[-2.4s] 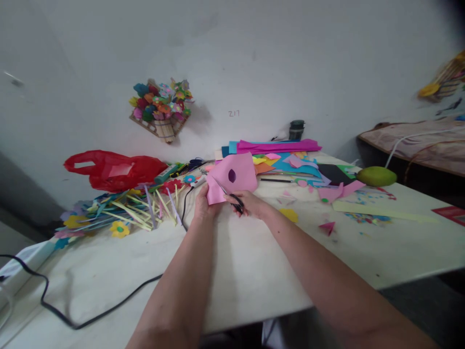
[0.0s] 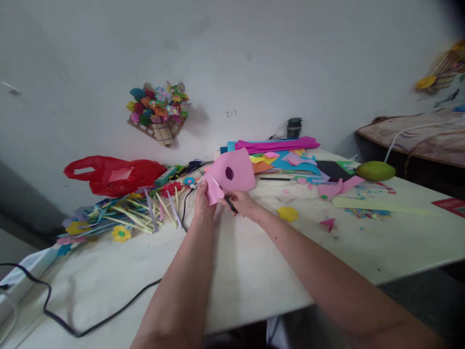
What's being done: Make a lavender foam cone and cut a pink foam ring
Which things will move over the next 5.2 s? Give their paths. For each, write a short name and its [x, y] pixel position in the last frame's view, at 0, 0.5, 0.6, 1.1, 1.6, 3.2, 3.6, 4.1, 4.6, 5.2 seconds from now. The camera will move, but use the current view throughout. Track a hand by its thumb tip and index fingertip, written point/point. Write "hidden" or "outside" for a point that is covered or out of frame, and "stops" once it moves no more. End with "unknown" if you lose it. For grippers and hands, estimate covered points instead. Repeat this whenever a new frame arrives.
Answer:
pink foam sheet with purple center: [230, 174] [212, 153] [211, 150] [214, 151] [215, 158] [225, 176] [223, 185] [219, 188] stops
black-handled scissors: [228, 200] [244, 183] [244, 182] [242, 186] [249, 176] [260, 173] [257, 173] [252, 175] [254, 183] [254, 186]
left hand: [206, 180]/[207, 180] [186, 160]/[188, 153] [185, 158]/[187, 150] [190, 160]/[194, 151] [192, 166]/[194, 161] unknown
right hand: [217, 202]/[222, 202] [242, 184]/[238, 190] [243, 183]/[238, 187] [240, 185]/[237, 190] [237, 173]/[242, 175] [248, 176]/[255, 170] [247, 178]/[253, 172] [243, 181]/[247, 175] [250, 185]/[253, 190] [249, 191]/[256, 195]

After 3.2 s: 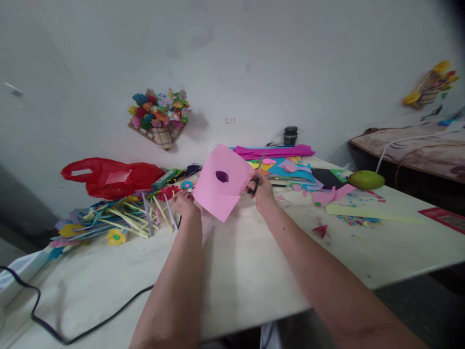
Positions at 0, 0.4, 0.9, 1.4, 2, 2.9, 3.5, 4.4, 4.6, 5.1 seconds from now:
pink foam sheet with purple center: [222, 181] [221, 191] [217, 193] [214, 189] [215, 191] [214, 192] [215, 190] [219, 194] stops
black-handled scissors: [256, 179] [254, 179] [248, 181] [250, 189] [251, 192] [250, 192] [249, 191] [249, 191] [248, 191] [251, 193]
right hand: [245, 182]/[252, 176] [244, 184]/[250, 178] [240, 186]/[244, 181] [247, 191]/[250, 196] [245, 197]/[252, 201] [246, 197]/[252, 199] [247, 196]/[249, 195] [246, 197]/[256, 199] [247, 197]/[255, 198] [248, 198]/[248, 197]

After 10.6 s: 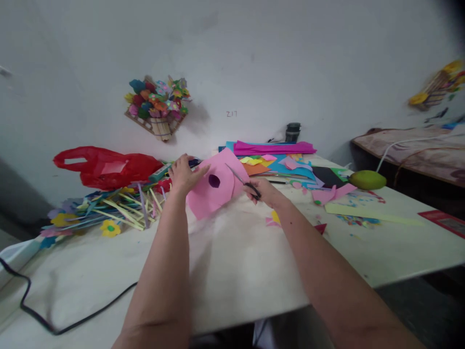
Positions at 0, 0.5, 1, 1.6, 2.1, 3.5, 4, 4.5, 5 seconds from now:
pink foam sheet with purple center: [215, 183] [219, 170] [220, 171] [219, 172] [219, 172] [224, 176] [221, 177] [219, 177] [216, 176]
left hand: [206, 166]/[194, 158] [205, 167]/[186, 167] [211, 171]/[200, 176] [206, 171]/[200, 165] [207, 174]/[202, 166] [211, 178]/[210, 167] [209, 177]/[208, 167] [206, 173]/[202, 165] [204, 170]/[203, 164]
right hand: [241, 188]/[247, 192] [238, 181]/[243, 186] [233, 185]/[238, 188] [231, 187]/[236, 190] [231, 186]/[236, 190] [233, 183]/[241, 190] [233, 185]/[239, 188] stops

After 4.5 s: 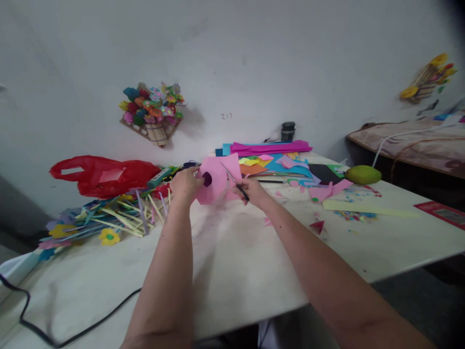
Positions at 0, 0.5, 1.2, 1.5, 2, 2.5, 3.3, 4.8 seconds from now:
left hand: [203, 177]/[198, 169] [201, 174]/[200, 168] [206, 177]/[205, 169] [205, 176]/[204, 170] [202, 176]/[204, 169] [207, 177]/[208, 171] [206, 177]/[211, 171] [210, 177]/[213, 169]

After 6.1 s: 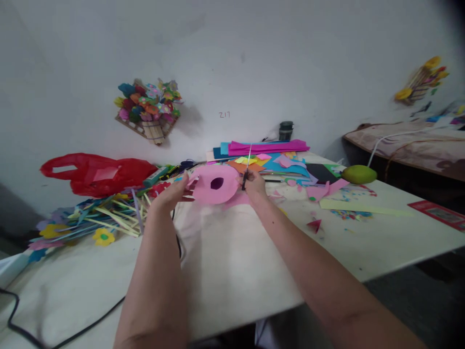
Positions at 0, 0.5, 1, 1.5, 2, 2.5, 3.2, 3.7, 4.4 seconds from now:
pink foam sheet with purple center: [217, 184] [216, 180] [214, 183] [202, 173] [200, 174] [202, 175] [201, 175] [197, 176] [199, 182]
black-handled scissors: [246, 174] [247, 173] [244, 175] [241, 178] [234, 183] [234, 180] [235, 183] [238, 183] [250, 192]
left hand: [190, 176]/[199, 181] [207, 177]/[204, 171] [210, 179]/[204, 175] [198, 164]/[191, 162] [195, 165]/[190, 163] [198, 168]/[192, 164] [198, 168]/[191, 163] [192, 170]/[187, 165] [195, 176]/[190, 169]
right hand: [235, 175]/[243, 171] [236, 175]/[244, 171] [233, 177]/[241, 173] [232, 179]/[236, 180] [228, 182]/[231, 189] [230, 179]/[231, 188] [230, 181]/[230, 187] [235, 180]/[233, 188] [251, 188]/[245, 201]

